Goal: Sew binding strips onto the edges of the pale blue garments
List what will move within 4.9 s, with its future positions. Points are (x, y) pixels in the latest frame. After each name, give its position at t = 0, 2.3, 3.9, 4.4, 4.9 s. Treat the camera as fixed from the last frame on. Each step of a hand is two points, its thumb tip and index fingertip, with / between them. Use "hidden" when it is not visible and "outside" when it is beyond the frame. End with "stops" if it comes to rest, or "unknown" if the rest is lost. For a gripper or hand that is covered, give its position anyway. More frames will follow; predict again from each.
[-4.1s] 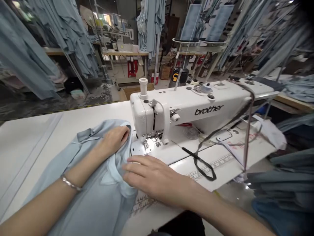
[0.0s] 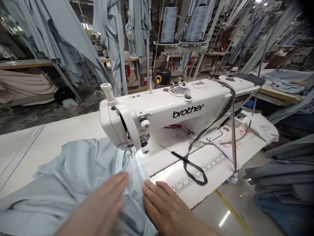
pale blue garment: (78, 184) (75, 192) (85, 183) (82, 181) (81, 171)
left hand: (119, 208)/(127, 181) (139, 194)/(145, 171) unknown
right hand: (148, 209)/(142, 200) (146, 217)/(138, 204) (142, 202)/(143, 202) (153, 200)/(152, 200) (145, 186)/(144, 185)

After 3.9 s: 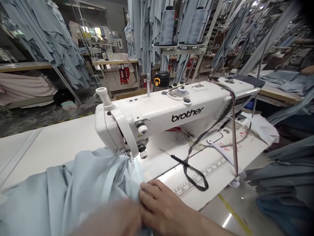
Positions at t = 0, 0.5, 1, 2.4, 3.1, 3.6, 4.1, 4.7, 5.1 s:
pale blue garment: (81, 190) (78, 189) (77, 178) (77, 201) (71, 190) (70, 183) (76, 199) (76, 191) (74, 177)
right hand: (141, 210)/(142, 209) (152, 208)/(151, 207) (144, 192)/(143, 191) (146, 221)/(143, 216) (152, 200)/(145, 198) (141, 187)/(140, 189) (149, 214)/(144, 211) (151, 198)/(145, 197) (142, 183)/(138, 180)

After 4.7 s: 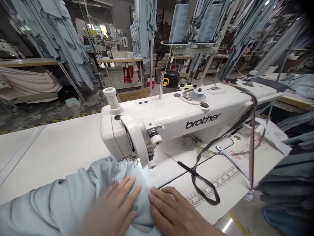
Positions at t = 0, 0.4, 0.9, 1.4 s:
pale blue garment: (76, 200) (75, 183) (75, 186) (73, 185)
left hand: (134, 207)/(141, 187) (124, 181)/(132, 170) (131, 193)/(137, 171) (133, 192)/(137, 172)
right hand: (159, 213)/(151, 209) (148, 193)/(143, 188) (150, 196)/(144, 192) (148, 183)/(140, 182)

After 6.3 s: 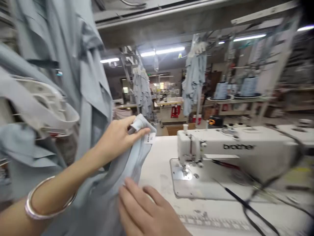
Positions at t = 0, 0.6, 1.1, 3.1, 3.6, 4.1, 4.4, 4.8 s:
pale blue garment: (113, 187) (128, 147) (148, 160) (161, 162) (158, 163) (158, 161) (159, 160) (161, 170)
left hand: (149, 127)/(141, 128) (141, 108)/(137, 110) (166, 158)/(170, 163) unknown
right hand: (123, 214)/(119, 199) (133, 182)/(132, 181) (174, 180)/(174, 183) (199, 183)/(192, 182) (196, 187)/(192, 189) (202, 195)/(195, 194) (199, 191)/(196, 193) (195, 198)/(190, 195)

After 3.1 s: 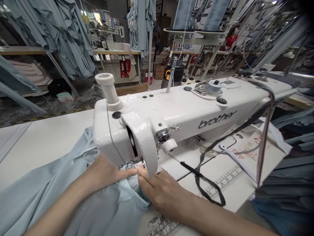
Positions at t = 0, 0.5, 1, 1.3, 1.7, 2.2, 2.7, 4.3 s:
pale blue garment: (71, 187) (64, 190) (61, 189) (62, 187) (65, 216) (69, 230) (66, 220) (63, 220)
right hand: (150, 182)/(141, 182) (146, 192)/(141, 195) (155, 199)/(146, 200) (151, 193)/(146, 197) (145, 219)/(139, 215) outside outside/(154, 234) outside/(150, 235)

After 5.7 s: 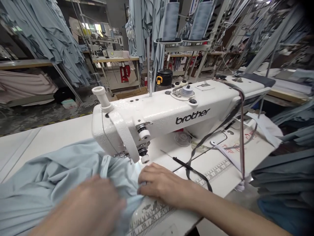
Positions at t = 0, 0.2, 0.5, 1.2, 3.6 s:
pale blue garment: (66, 180) (69, 193) (71, 193) (71, 183) (66, 206)
right hand: (142, 195)/(144, 197) (144, 210)/(143, 206) (151, 216)/(149, 209) (146, 199)/(142, 192) (145, 219)/(144, 218)

